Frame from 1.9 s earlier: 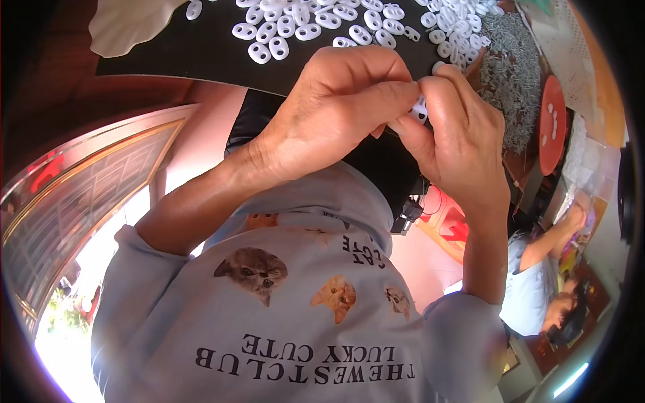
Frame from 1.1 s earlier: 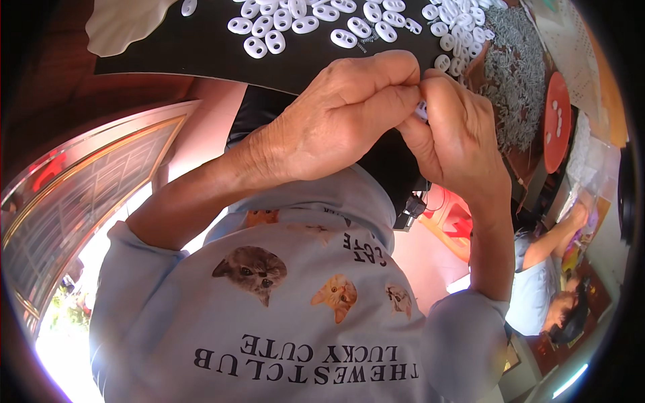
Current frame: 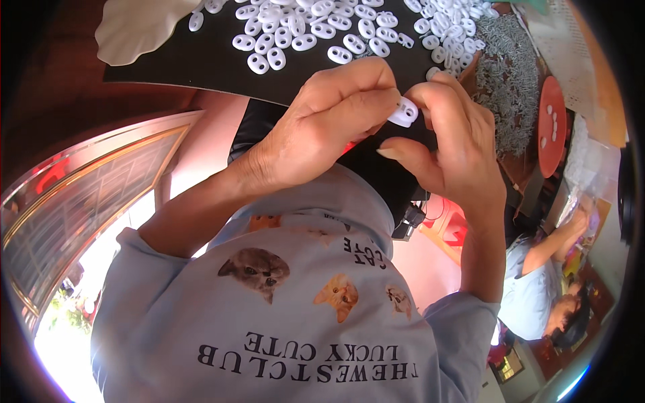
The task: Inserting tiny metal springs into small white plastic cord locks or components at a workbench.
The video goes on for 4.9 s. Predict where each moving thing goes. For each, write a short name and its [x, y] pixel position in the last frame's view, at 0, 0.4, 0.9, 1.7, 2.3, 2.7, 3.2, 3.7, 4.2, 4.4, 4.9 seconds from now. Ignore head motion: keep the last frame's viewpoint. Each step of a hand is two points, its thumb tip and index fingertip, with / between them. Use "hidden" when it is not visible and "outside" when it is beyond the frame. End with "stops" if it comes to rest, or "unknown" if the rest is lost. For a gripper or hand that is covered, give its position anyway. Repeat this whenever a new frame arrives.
white oval cord lock: [403, 112] [511, 116] hidden hidden hidden hidden hidden hidden hidden hidden hidden
white cord lock plunger: hidden hidden hidden hidden [426, 81] [418, 170] [416, 162] [414, 154] [411, 150] [411, 148] [427, 146]
left hand: [388, 97]/[381, 116] [393, 120]/[380, 130] [402, 127]/[386, 135] [401, 134]/[391, 133] [408, 137]/[399, 139] [396, 183]/[420, 152] [409, 171]/[412, 166] [406, 165]/[405, 168] [402, 147]/[398, 158] [397, 145]/[396, 158] [418, 146]/[417, 153]
right hand: [385, 137]/[416, 99] [516, 120]/[513, 119] [514, 70]/[512, 60] [424, 30]/[421, 20] [441, 88]/[443, 81] [427, 173]/[423, 173] [431, 159]/[417, 172] [421, 151]/[425, 158] [503, 137]/[506, 135] [492, 134]/[496, 130] [493, 141]/[499, 139]

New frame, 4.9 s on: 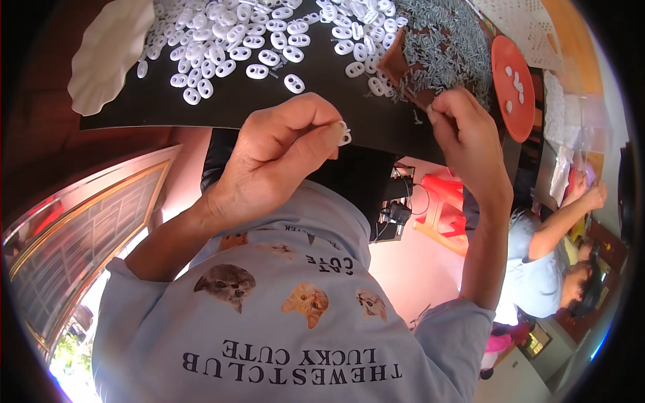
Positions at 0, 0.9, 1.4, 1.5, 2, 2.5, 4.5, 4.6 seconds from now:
white cord lock plunger: [344, 133] [352, 120] [352, 107] [354, 110] [348, 108] [344, 108] [320, 91] [320, 91]
tiny metal spring: hidden hidden [360, 95] [359, 96] [357, 100] [356, 104] [332, 84] [332, 84]
left hand: [334, 135]/[335, 142] [338, 112]/[357, 123] [342, 103]/[353, 116] [344, 107]/[353, 118] [339, 106]/[347, 121] [336, 106]/[345, 123] [305, 92]/[318, 103] [305, 93]/[318, 103]
right hand: [438, 114]/[443, 110] [388, 117]/[391, 112] [371, 95]/[379, 98] [370, 95]/[379, 98] [351, 93]/[368, 100] [363, 97]/[367, 94] [352, 47]/[362, 42] [354, 46]/[364, 42]

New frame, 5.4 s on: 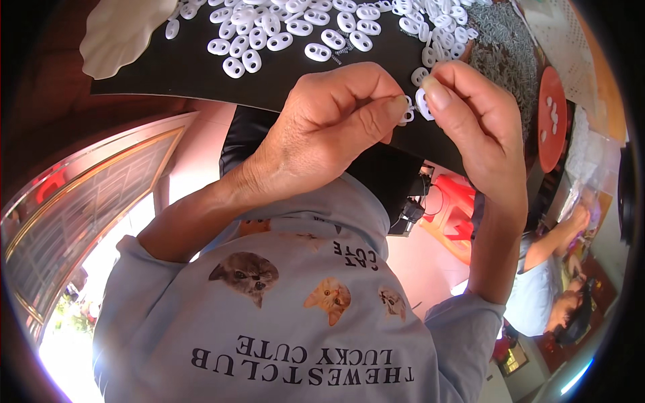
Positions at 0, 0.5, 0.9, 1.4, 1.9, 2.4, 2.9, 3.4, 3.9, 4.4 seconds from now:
white oval cord lock housing: [424, 104] [417, 100] [413, 87] [411, 114] [408, 121] [408, 133] [404, 128] [402, 128] [395, 131] [398, 126]
left hand: [397, 104]/[402, 120] [401, 98]/[402, 115] [384, 85]/[400, 99] [397, 93]/[405, 108] [396, 99]/[397, 121] [396, 115]/[387, 135] [385, 110]/[383, 130] [380, 108]/[385, 132] [384, 110]/[375, 130] [387, 111]/[377, 130]
right hand: [425, 88]/[432, 100] [420, 83]/[418, 98] [394, 98]/[407, 69] [395, 123]/[406, 86] [384, 133]/[416, 101] [368, 144]/[418, 136] [361, 138]/[406, 129] [376, 129]/[383, 100] [372, 144]/[395, 121] [378, 137]/[410, 138]

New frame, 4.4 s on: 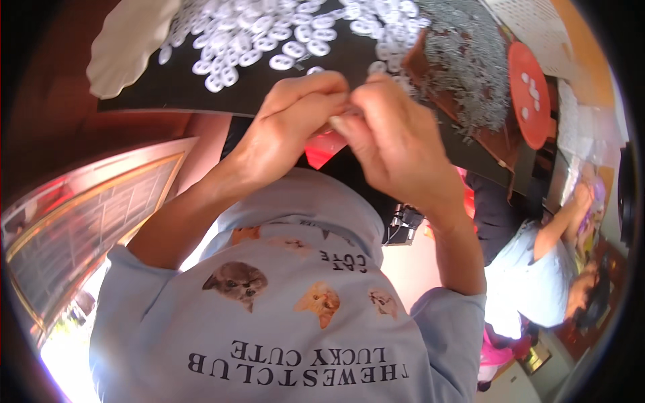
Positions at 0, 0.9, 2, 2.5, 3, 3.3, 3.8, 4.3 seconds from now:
white cord lock plunger: hidden hidden outside [370, 26] [373, 61] [375, 86] [375, 134] [374, 147]
left hand: [340, 98]/[336, 117] [360, 117]/[331, 134] [359, 119]/[333, 125] [353, 89]/[355, 97] [351, 68]/[358, 101] [352, 82]/[350, 114] [376, 110]/[350, 146] [390, 123]/[367, 145]
right hand: [336, 121]/[365, 117] [386, 57]/[385, 47] outside [379, 38]/[382, 28] [373, 89]/[377, 79] [365, 105]/[375, 102] [387, 106]/[385, 111] [384, 143]/[395, 149]

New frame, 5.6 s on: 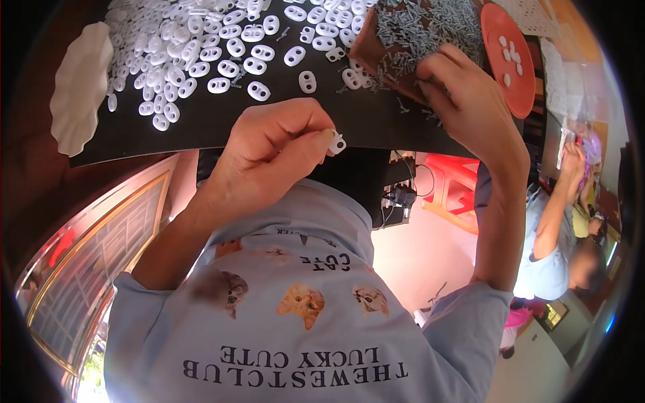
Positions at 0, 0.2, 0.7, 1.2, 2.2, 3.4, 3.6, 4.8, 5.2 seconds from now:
white cord lock plunger: [337, 143] [338, 143] [336, 144] [338, 143] [384, 83] [354, 94] [340, 94] [299, 118] [301, 133]
tiny metal spring: hidden hidden hidden hidden hidden [365, 83] [352, 81] [306, 106] [303, 109]
left hand: [313, 138]/[322, 152] [316, 139]/[323, 154] [317, 140]/[323, 154] [319, 140]/[325, 154] [360, 71]/[389, 72] [337, 96]/[344, 107] [323, 96]/[331, 107] [284, 112]/[299, 127] [291, 122]/[298, 139]
right hand: [435, 80]/[432, 71] [435, 74]/[428, 59] [437, 71]/[428, 55] [429, 54]/[433, 50] [408, 74]/[414, 70] [374, 76]/[373, 74] [360, 75]/[360, 73] [306, 98]/[325, 101] [304, 114]/[327, 117]

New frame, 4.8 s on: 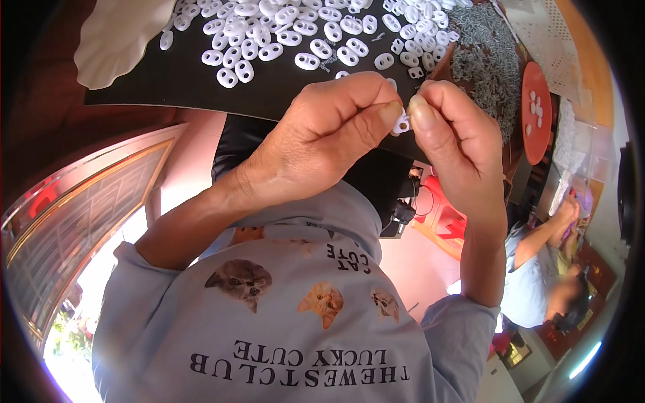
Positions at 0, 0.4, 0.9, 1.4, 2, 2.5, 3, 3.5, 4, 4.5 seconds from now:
white cord lock plunger: [401, 123] [401, 137] [393, 131] [384, 126] [373, 100] [360, 98] [347, 87] [342, 86] [368, 103] [370, 109]
tiny metal spring: [407, 114] [403, 116] [399, 118] [394, 120] [383, 91] [371, 87] [359, 73] [354, 73] [378, 92] [377, 98]
white oval cord lock housing: [384, 60] [384, 60] [384, 60] [384, 60] [380, 60] [390, 81] [366, 98] [355, 97] [395, 85] [388, 85]
left hand: [394, 114]/[394, 130] [397, 125]/[392, 141] [389, 122]/[383, 137] [377, 117]/[376, 131] [362, 93]/[369, 102] [338, 86]/[355, 102] [323, 69]/[349, 87] [321, 67]/[340, 89] [350, 93]/[362, 108] [359, 99]/[364, 113]
right hand: [412, 108]/[423, 116] [408, 121]/[422, 129] [400, 121]/[413, 123] [405, 105]/[411, 111] [394, 61]/[405, 50] [393, 90]/[398, 81] [373, 111]/[364, 80] [356, 107]/[353, 76] [405, 77]/[403, 97] [402, 78]/[398, 97]

